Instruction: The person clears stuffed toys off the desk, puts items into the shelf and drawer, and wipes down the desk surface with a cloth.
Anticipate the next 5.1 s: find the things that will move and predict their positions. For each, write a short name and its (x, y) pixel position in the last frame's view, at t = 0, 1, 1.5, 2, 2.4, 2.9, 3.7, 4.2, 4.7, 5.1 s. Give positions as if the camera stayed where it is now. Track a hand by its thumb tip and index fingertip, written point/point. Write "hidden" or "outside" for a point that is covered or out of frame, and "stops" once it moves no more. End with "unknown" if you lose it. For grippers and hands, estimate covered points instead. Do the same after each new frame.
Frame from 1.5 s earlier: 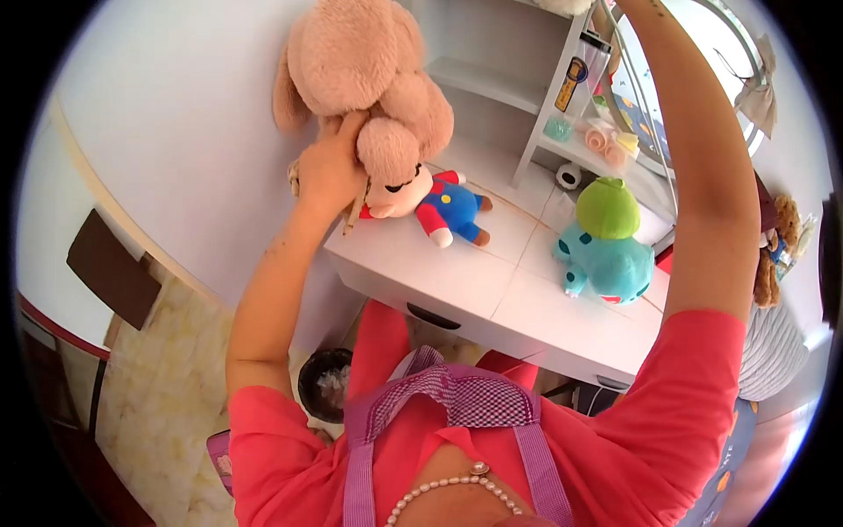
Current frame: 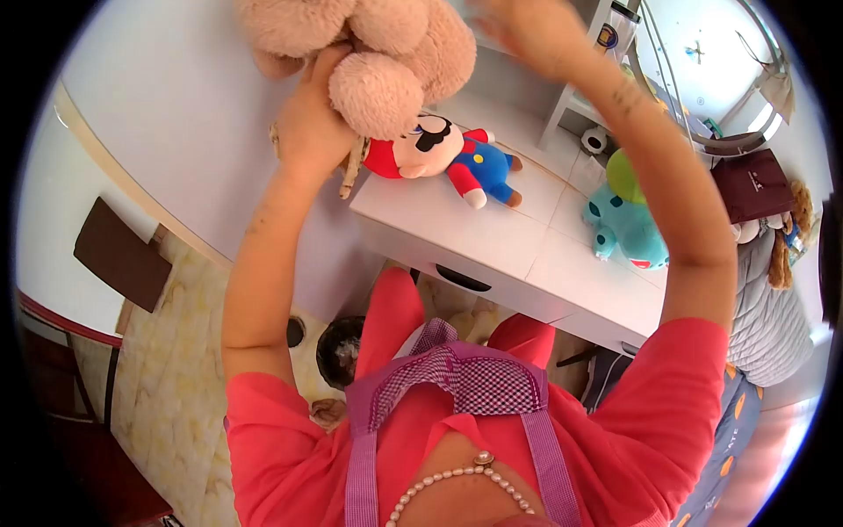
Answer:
pink plush bunny: (362, 42) (364, 6) outside outside outside outside outside outside outside outside
tan patterned cleaning cloth: (350, 165) (361, 150) (352, 120) (340, 126) (335, 130) (334, 134) (343, 132) (329, 129) (330, 133) (336, 131)
left hand: (378, 96)/(352, 52) (382, 85)/(370, 45) (374, 53)/(365, 11) (380, 75)/(358, 19) (373, 78)/(351, 23) (370, 71)/(347, 22) (375, 73)/(352, 27) (366, 67)/(345, 18) (368, 66)/(341, 21) (372, 65)/(348, 21)
right hand: (487, 33)/(483, 14) outside outside outside outside outside outside outside outside outside

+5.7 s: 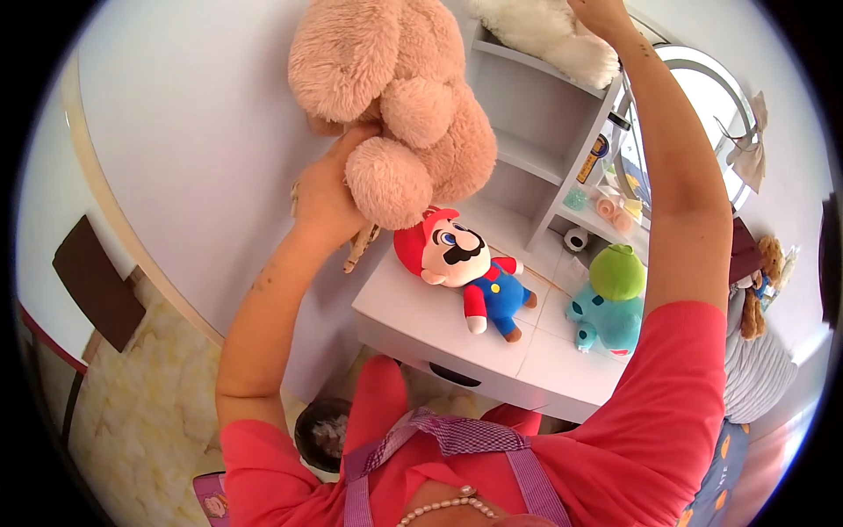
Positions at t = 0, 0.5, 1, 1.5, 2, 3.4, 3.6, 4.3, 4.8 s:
pink plush bunny: (395, 103) (392, 98) (413, 117) (415, 128) (396, 164) (478, 268) (478, 268) (478, 268) (449, 252)
Mario plush doll: (466, 267) (466, 267) (463, 269) (504, 318) (527, 304) (670, 336) (669, 335) stops
tan patterned cleaning cloth: (360, 244) (362, 252) (386, 262) (390, 258) (376, 305) (562, 168) (544, 168) (505, 121) (478, 126)
left hand: (404, 187)/(380, 130) (398, 188)/(378, 133) (425, 203)/(425, 153) (417, 206)/(429, 163) (406, 255)/(404, 209) (542, 101)/(543, 119) (507, 126)/(522, 138) (481, 160)/(481, 156) (514, 204)/(515, 207)
right hand: outside (569, 77)/(551, 55) (474, 310)/(451, 265) (537, 359)/(510, 326) (537, 338)/(551, 276) (671, 350)/(692, 325) (647, 294)/(656, 263) (524, 105)/(517, 93) (472, 137)/(470, 125)

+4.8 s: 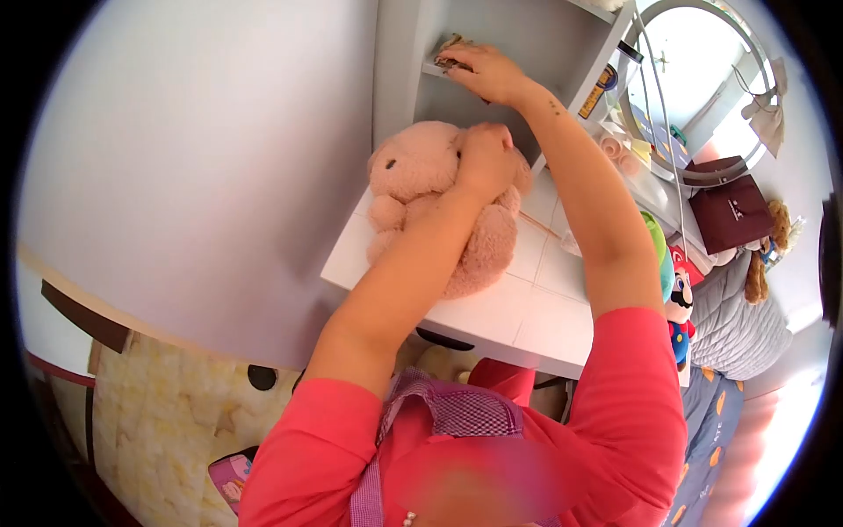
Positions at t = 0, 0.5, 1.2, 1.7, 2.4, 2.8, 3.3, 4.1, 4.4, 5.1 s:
pink plush bunny: (432, 200) (427, 206) (428, 194) (424, 200) (451, 242) (450, 208) stops
tan patterned cleaning cloth: (454, 55) (534, 87) (445, 53) (462, 75) (512, 98) (503, 92) (433, 66) (506, 80) (460, 60) (517, 92)
left hand: (504, 145)/(506, 148) (474, 135)/(475, 139) (507, 149)/(503, 151) (492, 136)/(492, 142) (480, 163)/(461, 152) (423, 100)/(400, 88) (429, 89)/(417, 87) stops
right hand: (449, 68)/(445, 55) (504, 120)/(526, 92) (430, 53)/(439, 45) (460, 84)/(455, 62) (488, 91)/(510, 87) (487, 95)/(506, 73) (446, 78)/(438, 50) (515, 93)/(509, 86) (457, 83)/(458, 68) (531, 119)/(524, 90)

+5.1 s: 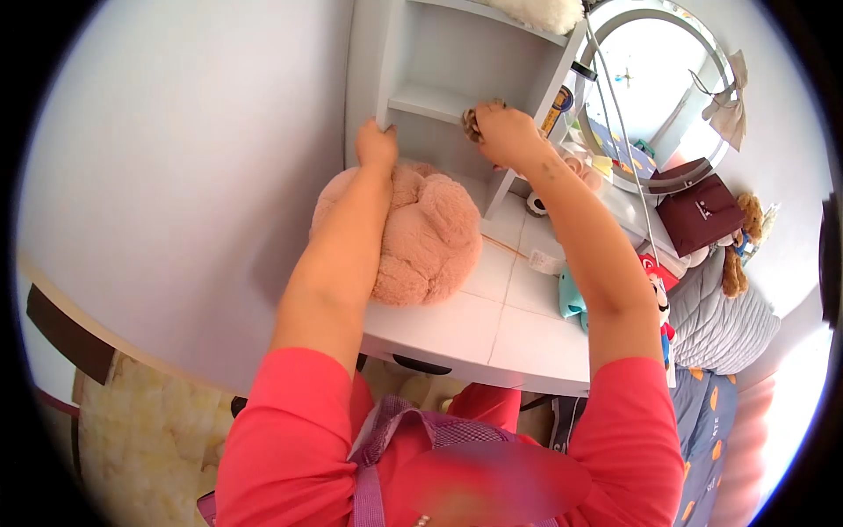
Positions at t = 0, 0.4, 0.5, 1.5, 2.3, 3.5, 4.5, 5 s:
tan patterned cleaning cloth: (477, 121) (484, 66) (498, 47) (527, 85) (531, 96) (533, 135) (477, 281) (483, 235)
left hand: (392, 127)/(381, 123) (393, 127)/(384, 124) (392, 126)/(384, 122) (396, 131)/(386, 121) (393, 127)/(386, 118) (392, 127)/(383, 121) (396, 122)/(386, 119) (402, 111)/(391, 87)
right hand: (490, 146)/(484, 119) (499, 79)/(481, 59) (497, 57)/(496, 40) (497, 103)/(501, 96) (481, 104)/(487, 108) (483, 139)/(488, 127) (482, 294)/(469, 282) (483, 242)/(478, 223)

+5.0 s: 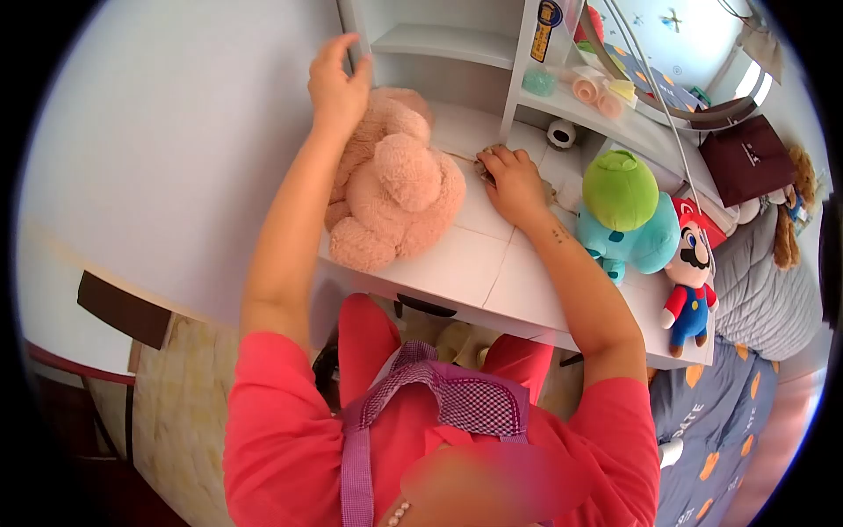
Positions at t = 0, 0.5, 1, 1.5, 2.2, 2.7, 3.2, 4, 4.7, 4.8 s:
pink plush bunny: (393, 182) (375, 182) (395, 171) (393, 174) (370, 195) (374, 198) (370, 199) (372, 193) (367, 194) (364, 195)
tan patterned cleaning cloth: (490, 171) (492, 168) (497, 160) (511, 181) (475, 134) (438, 118) (462, 171) (475, 161) (521, 312) (516, 292)
left hand: (369, 56)/(355, 37) (359, 197)/(295, 170) (356, 191)/(322, 165) (343, 177)/(334, 165) (414, 100)/(411, 102) (394, 131)/(382, 104) (386, 129)/(377, 135) (400, 126)/(393, 131) (399, 118)/(395, 128) (399, 118)/(394, 130)
right hand: (491, 179)/(483, 159) (492, 187)/(479, 158) (490, 186)/(478, 162) (461, 218)/(458, 184) (437, 128)/(447, 105) (421, 119)/(420, 100) (414, 204)/(398, 180) (426, 189)/(430, 156) (532, 305)/(505, 276) (522, 271)/(511, 239)

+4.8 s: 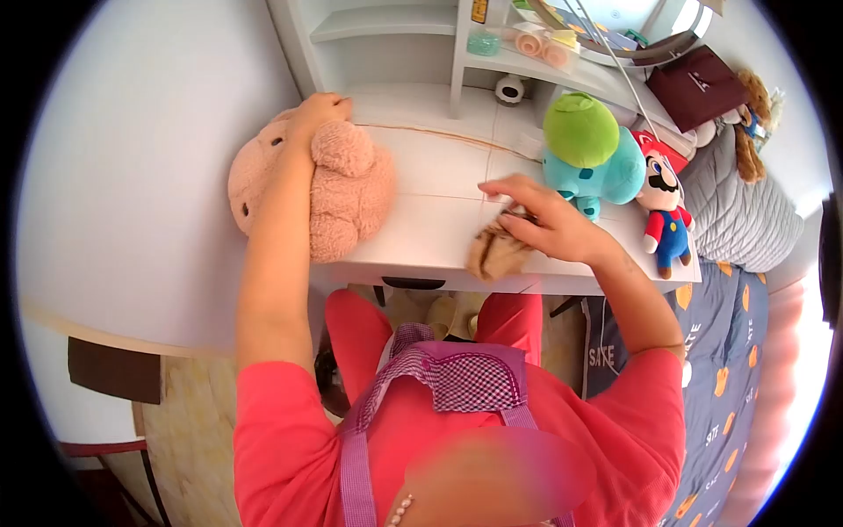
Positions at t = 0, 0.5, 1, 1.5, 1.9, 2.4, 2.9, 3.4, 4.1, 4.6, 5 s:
Mario plush doll: (664, 200) (664, 200) (664, 200) (664, 200) (664, 200) (664, 200) (664, 200) (664, 200) (659, 196) (401, 89) (376, 76)
Bulbasaur plush toy: (589, 152) (589, 152) (578, 146) (501, 76) (341, 27) outside outside (343, 12) stops
tan patterned cleaning cloth: (501, 248) (497, 222) stops
left hand: (348, 102)/(345, 116) (346, 99)/(345, 114) (345, 100)/(343, 115) (343, 98)/(342, 104) (344, 98)/(343, 102) (343, 98)/(343, 102) (341, 98)/(342, 103) (340, 93)/(338, 100) (341, 92)/(338, 108) (333, 91)/(335, 90) (342, 104)/(320, 88)
right hand: (507, 221)/(488, 193) (622, 169)/(633, 129) (603, 187)/(626, 142) (549, 126)/(556, 83) (416, 51)/outside outside (374, 18)/(367, 10) (590, 92)/(598, 61) (662, 225)/(691, 192) (429, 132)/(458, 45) (401, 92)/(408, 49)

